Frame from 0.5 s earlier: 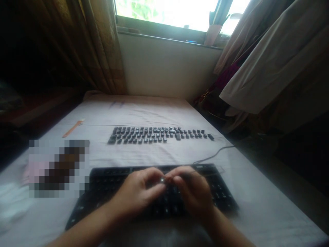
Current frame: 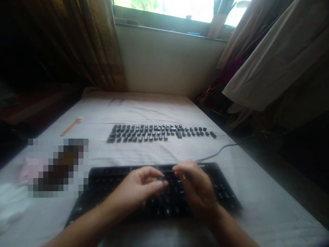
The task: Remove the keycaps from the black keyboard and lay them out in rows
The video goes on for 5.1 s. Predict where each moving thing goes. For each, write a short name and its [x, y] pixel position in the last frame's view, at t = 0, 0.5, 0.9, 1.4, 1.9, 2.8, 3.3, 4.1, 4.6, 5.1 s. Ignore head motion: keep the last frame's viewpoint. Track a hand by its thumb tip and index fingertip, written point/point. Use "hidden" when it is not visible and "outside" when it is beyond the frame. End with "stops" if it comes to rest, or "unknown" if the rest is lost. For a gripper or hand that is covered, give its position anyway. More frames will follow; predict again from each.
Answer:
wire keycap puller: [182, 174] [172, 177] [181, 136] [188, 132] [197, 126] [190, 176] [188, 178] [189, 175] [195, 167] [192, 180]
black keycap: [161, 180] [159, 179] [172, 136] stops
black keycap: hidden hidden hidden hidden hidden hidden hidden hidden [177, 179] [168, 181]
left hand: [167, 183]/[163, 179] [163, 182]/[164, 176] [143, 161]/[144, 148] [138, 156]/[139, 146] [131, 156]/[133, 148] [115, 167]/[116, 162] [117, 168]/[118, 163] [117, 168]/[118, 163] [124, 171]/[124, 165] [172, 188]/[172, 185]
right hand: [180, 172]/[173, 174] [165, 179]/[160, 176] [174, 137]/[172, 135] [171, 138]/[169, 135] [191, 121]/[182, 133] [180, 184]/[179, 185] [177, 183]/[175, 186] [179, 181]/[177, 185] [183, 169]/[182, 172] [178, 179]/[173, 181]

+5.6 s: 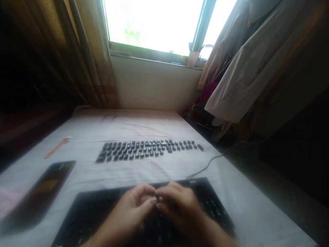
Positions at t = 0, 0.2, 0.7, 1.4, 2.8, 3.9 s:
wire keycap puller: [172, 200] [168, 198] [177, 156] hidden [211, 167] [209, 166]
black keycap: [156, 198] [155, 196] [170, 156] [167, 152] stops
left hand: [161, 200]/[157, 197] [159, 197]/[157, 197] [147, 186]/[144, 171] [140, 184]/[142, 170] outside/[148, 194] [125, 239]/[140, 190]
right hand: [160, 203]/[156, 197] [161, 199]/[156, 198] [171, 158]/[168, 155] [169, 154]/[166, 152] [202, 169]/[200, 170] [202, 167]/[198, 169]

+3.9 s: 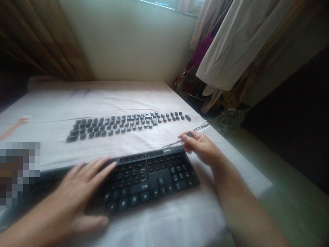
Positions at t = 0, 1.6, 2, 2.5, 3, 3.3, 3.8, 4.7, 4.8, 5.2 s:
wire keycap puller: [189, 134] [177, 156] [178, 159] [178, 167] [176, 159] [182, 161] [187, 150] [158, 153] [159, 148] [176, 136]
black keyboard: [112, 188] [109, 190] [110, 190] [109, 189] [108, 189] [108, 189] [108, 188] [105, 186] stops
black keycap: hidden hidden hidden hidden hidden hidden [169, 165] [136, 169] [134, 170] [128, 162]
left hand: [103, 208]/[115, 165] [67, 172]/[73, 167] [67, 172]/[75, 164] [68, 172]/[75, 165] [68, 173]/[76, 165] [68, 173]/[76, 165] [71, 171]/[77, 164] [134, 175]/[135, 176] [133, 172]/[133, 177] [127, 166]/[127, 171]
right hand: [181, 136]/[178, 138] [170, 162]/[169, 164] [170, 166]/[167, 168] [170, 170]/[168, 171] [169, 165]/[167, 168] [174, 165]/[171, 168] [180, 152]/[178, 155] [147, 156]/[142, 160] [151, 149]/[147, 151] [166, 138]/[166, 138]

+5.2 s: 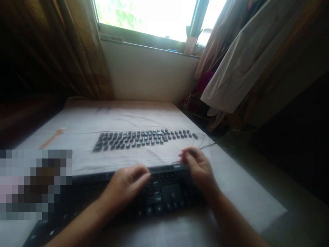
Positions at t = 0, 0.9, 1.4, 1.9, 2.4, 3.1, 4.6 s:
wire keycap puller: [191, 152] [183, 150] [180, 149] [179, 145] [173, 141] hidden hidden
black keycap: [150, 172] [179, 152] [174, 149] [172, 146] [168, 141] stops
left hand: [149, 175]/[148, 181] [133, 160]/[132, 165] [131, 159]/[131, 163] [130, 158]/[130, 162] [131, 158]/[130, 163] stops
right hand: [183, 153]/[182, 153] [180, 155]/[178, 154] [177, 150]/[173, 149] [174, 148]/[170, 146] [168, 144]/[166, 140] stops

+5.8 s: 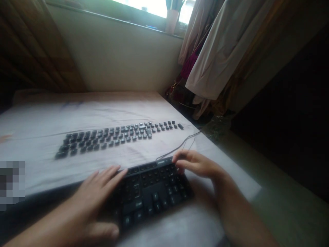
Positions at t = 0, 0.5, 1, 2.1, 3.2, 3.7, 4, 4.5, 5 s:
wire keycap puller: [182, 155] [177, 171] [170, 166] [157, 153] [132, 176] hidden hidden hidden hidden
black keycap: hidden hidden hidden [143, 176] [120, 180] [156, 134] stops
left hand: [112, 225]/[123, 172] [107, 230]/[129, 175] [100, 230]/[125, 174] [128, 191]/[131, 179] [122, 179]/[117, 189] [110, 168]/[114, 172] stops
right hand: [174, 165]/[174, 163] [171, 178]/[169, 183] [164, 172]/[164, 177] [147, 158]/[146, 162] [122, 183]/[119, 179] [157, 136]/[155, 134] stops

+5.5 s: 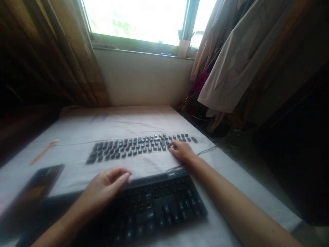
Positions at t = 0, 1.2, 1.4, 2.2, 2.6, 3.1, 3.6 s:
wire keycap puller: hidden [198, 169] [199, 175] [194, 179] [207, 160] [184, 138] [178, 138]
black keycap: hidden hidden hidden [189, 188] [195, 176] [177, 146] [173, 147]
left hand: [129, 175]/[131, 179] [138, 203]/[138, 177] [137, 236]/[145, 182] [131, 231]/[144, 183] [128, 236]/[145, 183] [127, 236]/[145, 183] [131, 236]/[145, 183]
right hand: [170, 149]/[169, 147] [192, 181]/[191, 177] [194, 187]/[192, 184] [189, 185]/[189, 190] [198, 166]/[195, 170] [176, 140]/[177, 143] [173, 142]/[171, 142]

